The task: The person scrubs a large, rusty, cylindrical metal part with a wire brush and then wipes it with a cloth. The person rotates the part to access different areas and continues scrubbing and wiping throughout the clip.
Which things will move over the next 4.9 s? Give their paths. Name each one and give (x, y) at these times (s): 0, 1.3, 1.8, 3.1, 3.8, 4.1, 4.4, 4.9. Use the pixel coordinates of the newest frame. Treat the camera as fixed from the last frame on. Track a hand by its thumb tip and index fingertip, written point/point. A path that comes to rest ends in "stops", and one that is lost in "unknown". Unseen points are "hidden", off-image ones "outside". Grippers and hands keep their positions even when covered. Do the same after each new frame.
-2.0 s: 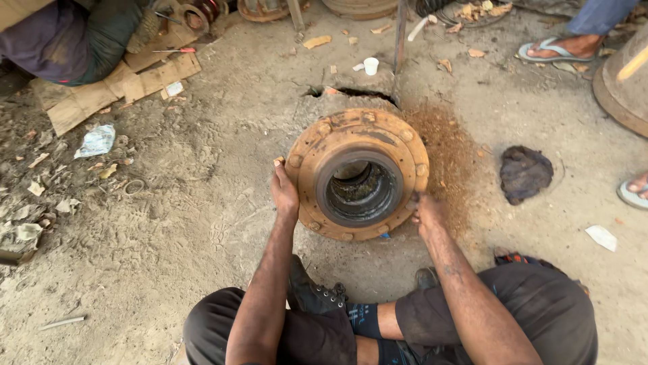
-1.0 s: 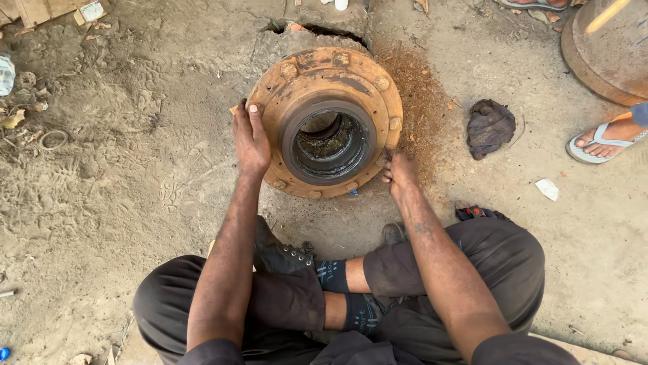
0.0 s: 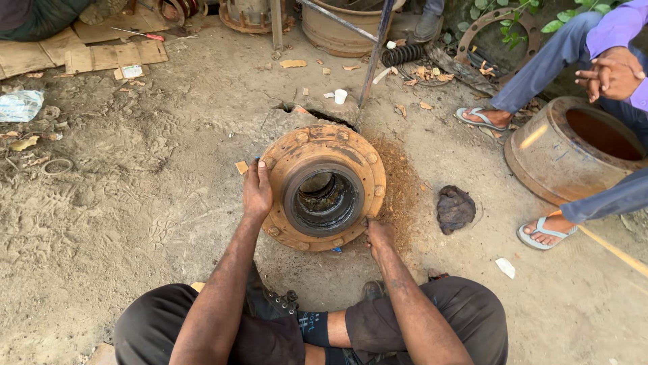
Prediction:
flat metal scraper: (367, 223) (375, 236) (363, 244) (347, 251) (338, 251) (334, 251) (321, 256) (322, 256)
right hand: (370, 221)/(367, 226) (380, 228)/(376, 232) (366, 240)/(362, 244) (352, 246)/(349, 252) (336, 247)/(335, 254) (336, 248)/(332, 254) (324, 255)/(320, 258) (324, 251)/(318, 256)

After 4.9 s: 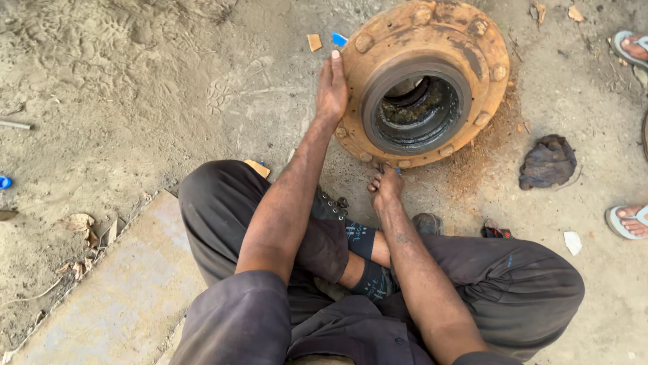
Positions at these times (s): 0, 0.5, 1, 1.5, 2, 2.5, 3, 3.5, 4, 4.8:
flat metal scraper: (380, 166) (352, 166) (345, 151) (355, 164) (349, 166) (370, 174) (563, 73) (483, 115) stops
left hand: (336, 54)/(327, 56) (337, 55)/(329, 57) (336, 58)/(334, 58) (334, 56)/(327, 58) (334, 58)/(327, 59) (335, 57)/(334, 56) (334, 54)/(325, 55) (329, 53)/(324, 56) (329, 57)/(314, 61) (336, 60)/(328, 62)
right hand: (383, 161)/(375, 164) (354, 160)/(347, 164) (351, 151)/(345, 149) (360, 155)/(354, 160) (354, 158)/(347, 164) (375, 167)/(367, 171) (545, 89)/(529, 84) (489, 115)/(481, 118) (485, 114)/(482, 109) (483, 117)/(475, 125)

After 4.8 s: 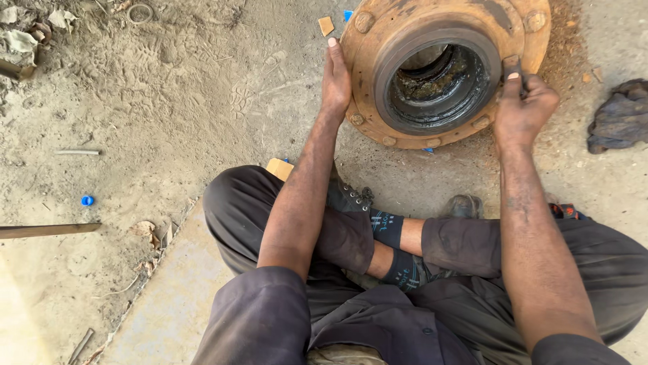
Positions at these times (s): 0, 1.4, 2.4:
flat metal scraper: (512, 71) (506, 64) outside
left hand: (331, 47)/(328, 49) (298, 166)/(293, 161) (374, 172)/(370, 163)
right hand: (512, 69)/(503, 81) (506, 58)/(493, 58) (645, 108)/(640, 115)

